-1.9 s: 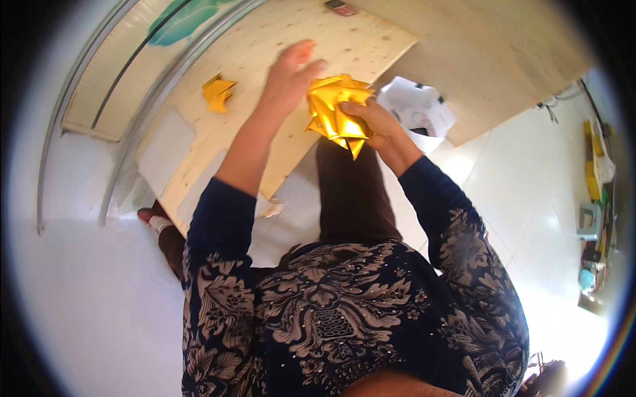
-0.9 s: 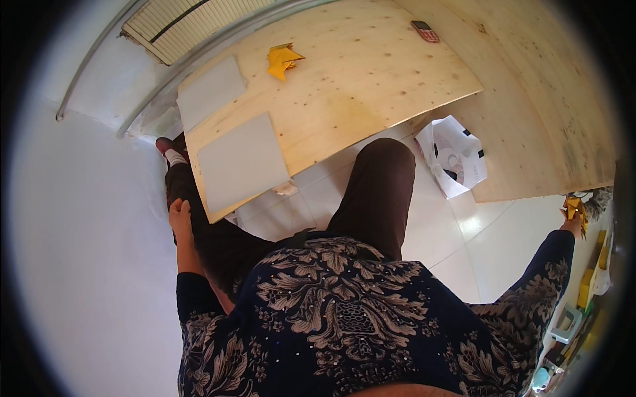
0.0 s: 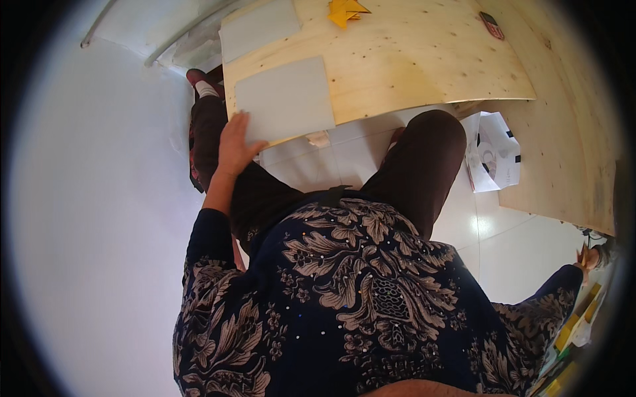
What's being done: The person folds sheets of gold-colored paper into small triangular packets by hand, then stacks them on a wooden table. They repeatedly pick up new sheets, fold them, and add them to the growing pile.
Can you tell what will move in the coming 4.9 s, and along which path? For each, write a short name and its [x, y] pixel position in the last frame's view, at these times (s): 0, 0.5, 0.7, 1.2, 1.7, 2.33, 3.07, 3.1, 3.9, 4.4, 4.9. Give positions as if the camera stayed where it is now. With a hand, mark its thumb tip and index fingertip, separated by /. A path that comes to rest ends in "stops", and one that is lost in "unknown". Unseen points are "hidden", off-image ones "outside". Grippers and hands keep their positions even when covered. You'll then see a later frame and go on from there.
folded gold paper ornament: [584, 258] [578, 245] hidden hidden hidden hidden hidden hidden hidden hidden hidden
gold foil sheet with white back: [283, 100] [283, 100] [286, 100] [295, 112] [296, 166] [296, 176] [283, 125] [279, 126] [283, 87] [244, 84] [268, 129]
left hand: [258, 139]/[244, 115] [278, 151]/[275, 116] [280, 150]/[276, 112] [278, 151]/[280, 136] [275, 197]/[278, 193] [284, 164]/[279, 159] [273, 90]/[280, 90] [273, 89]/[279, 86] [219, 101]/[217, 95] [186, 131]/[180, 127] [222, 162]/[221, 152]
right hand: [589, 252]/[589, 254] [421, 143]/[432, 121] [340, 129]/[320, 109] [323, 134]/[328, 133] [335, 143]/[334, 141] [313, 155]/[310, 147] [327, 146]/[295, 146] [324, 150]/[293, 151] [288, 67]/[282, 62] [312, 92]/[297, 90] [322, 149]/[293, 141]

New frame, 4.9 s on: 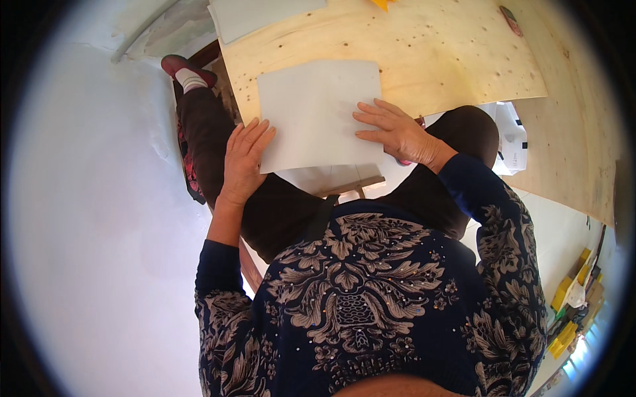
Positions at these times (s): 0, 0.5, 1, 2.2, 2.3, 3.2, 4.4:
gold foil sheet with white back: [320, 114] [318, 111] [338, 122] [398, 153] [395, 155] [401, 156] [412, 149]
left hand: [269, 154]/[271, 142] [268, 125]/[265, 128] [364, 119]/[368, 91] [421, 135]/[405, 124] [421, 134]/[404, 127] [423, 132]/[416, 125] [430, 134]/[420, 126]
right hand: [387, 139]/[361, 130] [372, 96]/[376, 98] [388, 117]/[397, 117] [427, 143]/[427, 137] [425, 146]/[425, 138] [432, 145]/[431, 146] [435, 141]/[439, 127]

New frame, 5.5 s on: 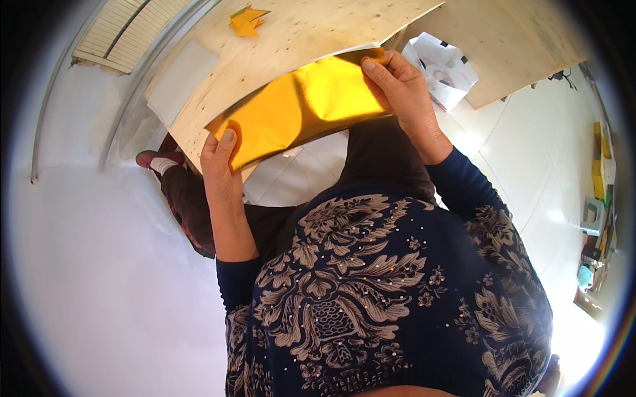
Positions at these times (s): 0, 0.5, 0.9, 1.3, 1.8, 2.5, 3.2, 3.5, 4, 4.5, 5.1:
gold foil sheet with white back: [300, 106] [311, 147] [315, 147] [314, 142] [307, 122] [309, 126] [319, 123] [313, 101] [298, 108] [271, 116] [244, 131]
left hand: [225, 131]/[223, 118] [328, 111]/[313, 95] [325, 105]/[315, 102] [321, 101]/[314, 101] [291, 74]/[285, 76] [279, 80]/[276, 81] [310, 122]/[299, 116] [239, 138]/[233, 130] [223, 138]/[219, 139] [198, 142]/[201, 143] [206, 154]/[205, 158]
right hand: [364, 63]/[364, 69] [330, 114]/[342, 110] [329, 124]/[339, 115] [334, 126]/[345, 119] [335, 114]/[339, 101] [365, 95]/[350, 99] [366, 81]/[359, 72] [414, 47]/[403, 41] [399, 51]/[390, 43] [350, 59]/[344, 66] [267, 91]/[275, 77]

